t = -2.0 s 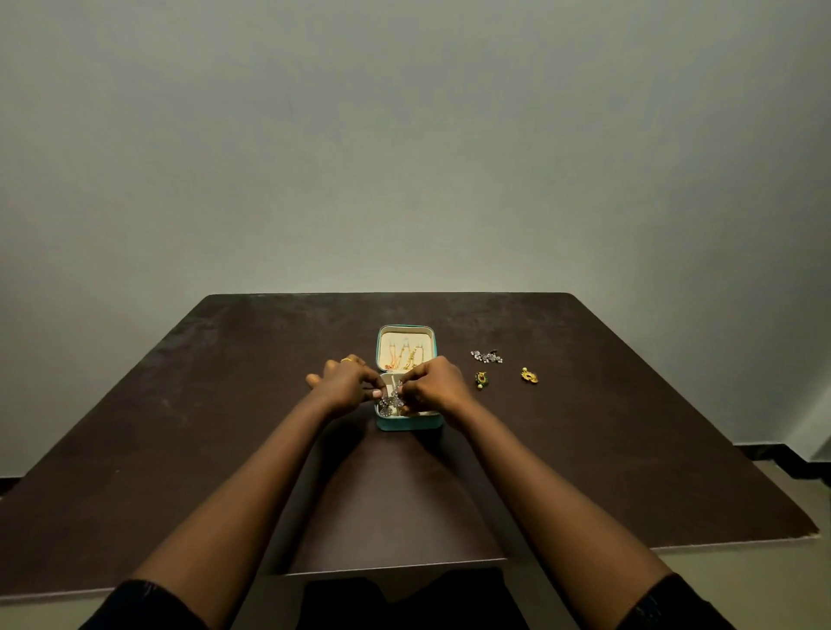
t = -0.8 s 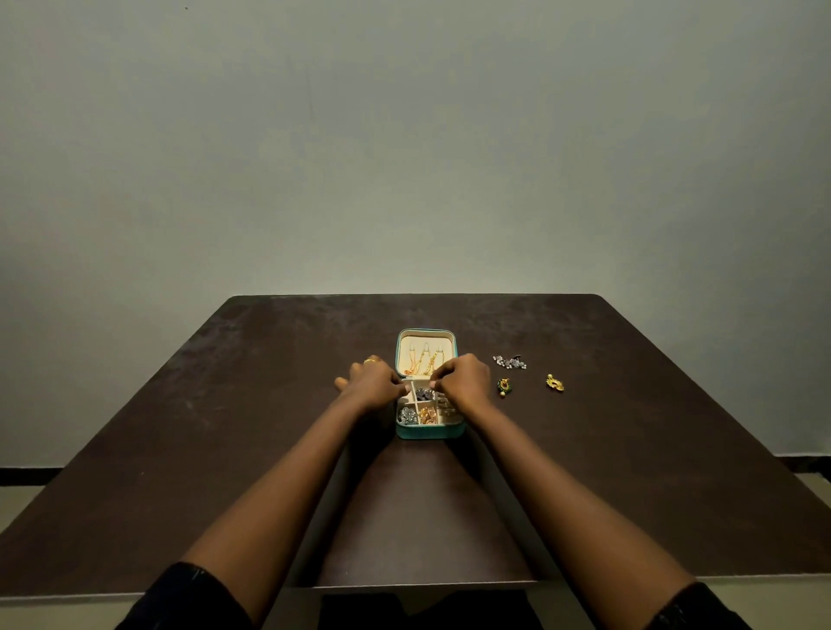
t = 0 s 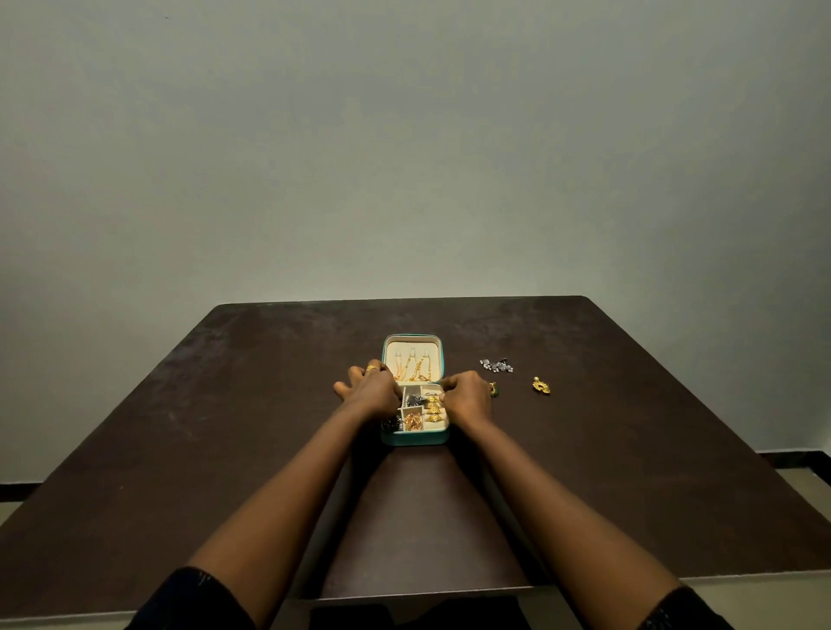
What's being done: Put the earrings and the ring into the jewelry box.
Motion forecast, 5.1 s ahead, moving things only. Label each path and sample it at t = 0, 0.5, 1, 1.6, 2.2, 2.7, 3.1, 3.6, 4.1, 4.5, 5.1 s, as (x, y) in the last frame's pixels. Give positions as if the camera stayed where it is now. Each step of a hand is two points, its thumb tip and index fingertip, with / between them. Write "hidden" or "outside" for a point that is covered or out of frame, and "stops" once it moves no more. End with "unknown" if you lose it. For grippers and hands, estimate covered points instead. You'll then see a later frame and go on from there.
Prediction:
gold and green earring: (493, 390) (493, 390) (493, 390) (493, 390) (493, 379) (493, 370) (493, 363) (485, 357) (477, 358) (473, 357) (459, 350)
gold and green earring: (540, 386) (540, 386) (540, 386) (540, 386) (540, 386) (540, 385) (533, 383) (507, 362) (502, 353) (502, 353) (485, 360)
left hand: (399, 397)/(398, 389) (432, 390)/(404, 378) (419, 400)/(397, 384) (476, 367)/(477, 364) (493, 377)/(490, 370) (491, 387)/(490, 384) (500, 371)/(499, 362) (490, 371)/(492, 349) (479, 366)/(483, 347) (470, 350)/(473, 346) (460, 355)/(461, 340)
right hand: (452, 393)/(439, 385) (470, 386)/(469, 378) (468, 387)/(469, 379) (521, 360)/(519, 354) (549, 374)/(548, 373) (542, 386)/(542, 383) (536, 385)/(537, 382) (511, 359)/(511, 364) (507, 342)/(505, 349) (506, 343)/(507, 338) (484, 345)/(479, 348)

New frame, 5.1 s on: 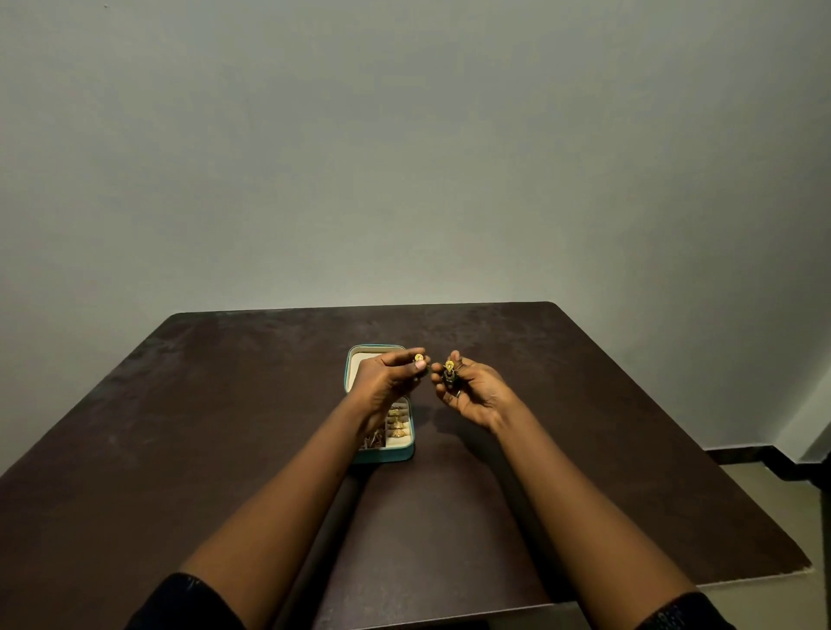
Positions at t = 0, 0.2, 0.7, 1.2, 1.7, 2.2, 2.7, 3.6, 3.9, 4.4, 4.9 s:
gold and green earring: (422, 362) (415, 365) (395, 361) (359, 369) (353, 388) (353, 398) (351, 405) hidden hidden (356, 412) (356, 412)
gold and green earring: (449, 372) (446, 371) (420, 372) (379, 370) (365, 392) (362, 404) (358, 408) hidden hidden (358, 417) (358, 417)
left hand: (423, 368)/(425, 351) (413, 365)/(419, 350) (389, 357)/(394, 345) (349, 366)/(360, 357) (344, 383)/(350, 376) (351, 392)/(350, 388) (354, 398)/(350, 393) (359, 388)/(363, 387) (408, 378)/(408, 382) (445, 374)/(452, 371) (449, 369)/(451, 372)
right hand: (448, 356)/(442, 360) (443, 352)/(437, 360) (417, 363)/(415, 356) (378, 369)/(373, 360) (362, 383)/(372, 375) (350, 401)/(367, 392) (356, 409)/(365, 398) (387, 400)/(385, 394) (416, 393)/(413, 387) (490, 373)/(484, 373) (473, 370)/(473, 374)

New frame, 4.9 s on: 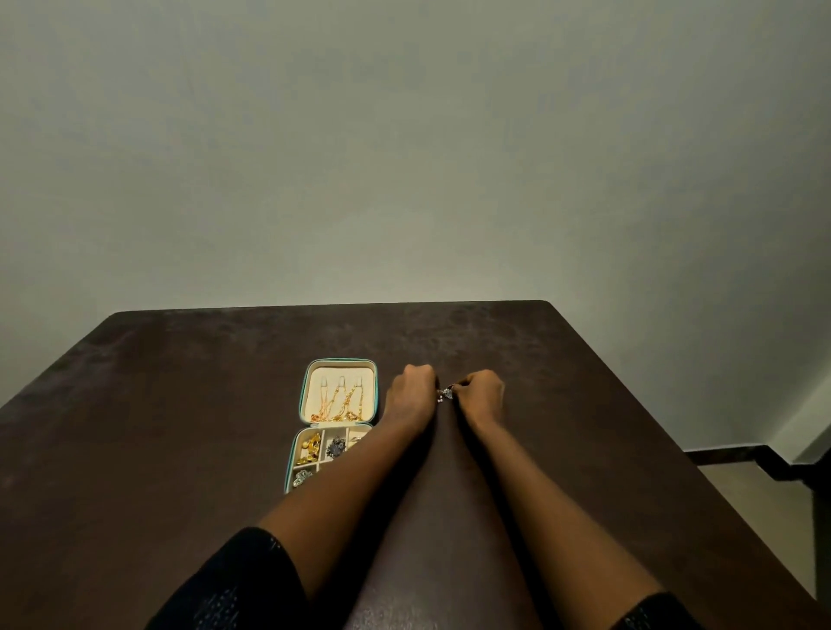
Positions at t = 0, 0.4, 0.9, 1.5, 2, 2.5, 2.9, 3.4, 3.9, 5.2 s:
silver dangling earring: (440, 395) (440, 388) (435, 392) (450, 390) (437, 383) (429, 377) (417, 364) (394, 338) (352, 354) (302, 408)
silver dangling earring: (449, 392) (454, 391) (454, 392) (457, 390) (454, 388) (458, 383) (448, 362) (431, 345) (378, 362) (329, 424)
left hand: (425, 387)/(428, 389) (431, 380)/(438, 386) (417, 386)/(429, 396) (440, 387)/(441, 390) (437, 370)/(443, 368) (428, 360)/(436, 355) (414, 349)/(425, 345) (395, 328)/(403, 321) (355, 338)/(354, 330) (295, 407)/(301, 401)
right hand: (455, 387)/(455, 390) (466, 387)/(455, 388) (472, 388)/(457, 382) (465, 388)/(459, 390) (461, 386)/(457, 388) (467, 376)/(458, 374) (449, 352)/(449, 344) (422, 335)/(427, 318) (376, 340)/(378, 328) (345, 404)/(327, 409)

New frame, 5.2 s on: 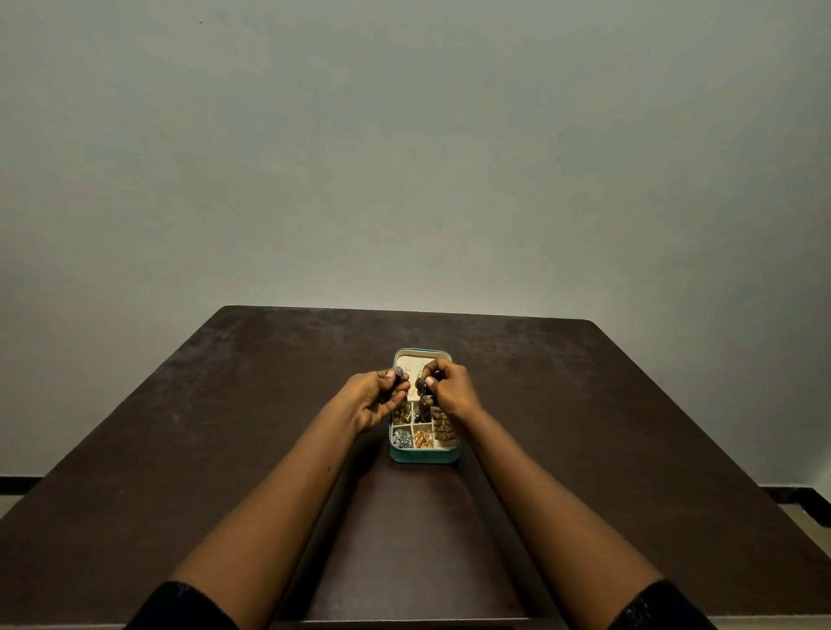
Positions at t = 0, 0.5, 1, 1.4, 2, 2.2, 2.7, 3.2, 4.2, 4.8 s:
silver dangling earring: (399, 381) (400, 381) (419, 398) (420, 413) (420, 413) (420, 413) (419, 415) (419, 413) (419, 417) hidden
silver dangling earring: (423, 392) (422, 409) (424, 416) (424, 416) (424, 416) (424, 416) (424, 416) (424, 416) (424, 416) hidden
left hand: (393, 380)/(401, 373) (396, 384)/(405, 376) (409, 392)/(418, 390) (414, 397)/(415, 395) (396, 383)/(400, 380) (381, 373)/(380, 368) (424, 398)/(415, 398) (421, 409)/(417, 402) (391, 387)/(389, 364) (382, 405)/(395, 377)
right hand: (431, 381)/(422, 380) (429, 397)/(420, 394) (452, 390)/(441, 390) (458, 389)/(447, 390) (462, 385)/(449, 383) (462, 379)/(455, 374) (450, 383)/(453, 376) (447, 384)/(449, 378) (452, 380)/(452, 363) (455, 394)/(450, 374)

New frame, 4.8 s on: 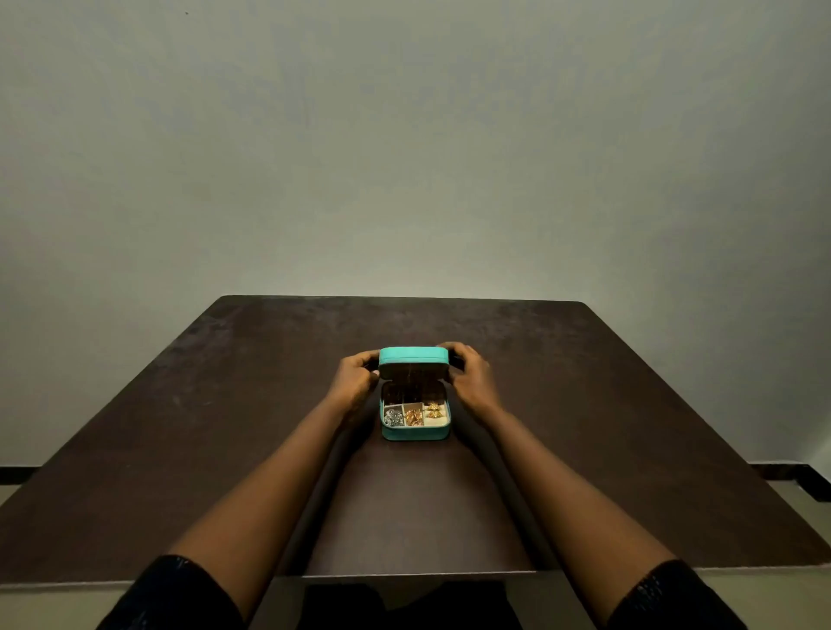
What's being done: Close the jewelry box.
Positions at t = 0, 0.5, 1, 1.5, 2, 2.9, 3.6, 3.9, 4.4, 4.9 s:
left hand: (373, 383)/(386, 357) (374, 399)/(385, 376) (373, 397)/(394, 379) (381, 388)/(400, 376) (388, 382)/(397, 381) (376, 383)/(376, 383) (370, 416)/(364, 421) (384, 428)/(380, 435) (390, 374)/(390, 366) (408, 389)/(415, 377)
right hand: (443, 371)/(438, 352) (459, 397)/(437, 385) (405, 405)/(419, 366) (408, 423)/(405, 368) (417, 428)/(404, 370) (418, 428)/(407, 378) (398, 421)/(411, 369) (394, 413)/(411, 367) (421, 367)/(429, 360) (407, 436)/(427, 436)

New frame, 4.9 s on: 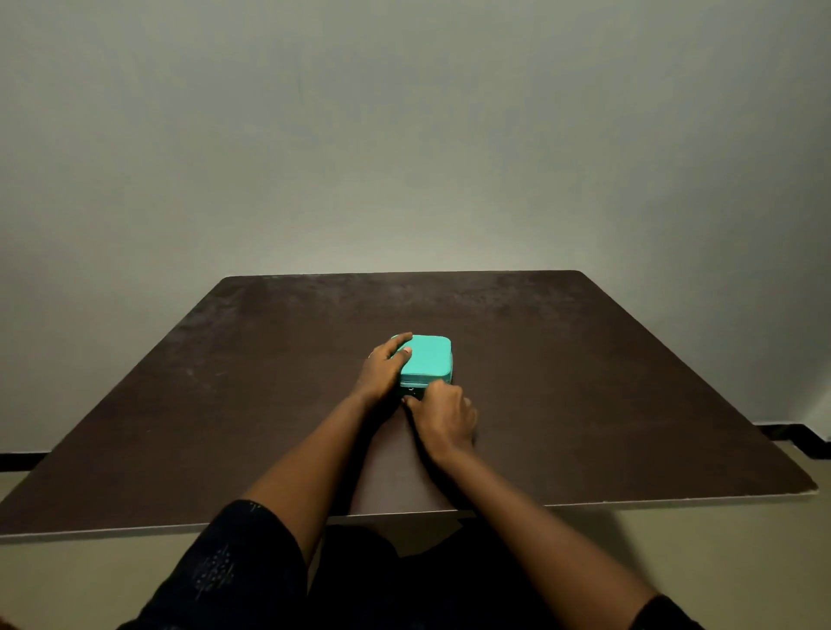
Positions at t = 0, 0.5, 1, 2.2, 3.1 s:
turquoise jewelry box: (423, 366) (420, 368) (421, 366) (419, 366) (411, 332)
left hand: (411, 352)/(418, 341) (402, 352)/(407, 339) (402, 352)/(408, 337) (402, 349)/(393, 334) (385, 320)/(383, 329)
right hand: (412, 394)/(432, 394) (435, 389)/(438, 387) (464, 371)/(468, 373) (450, 335)/(445, 336) (435, 320)/(433, 329)

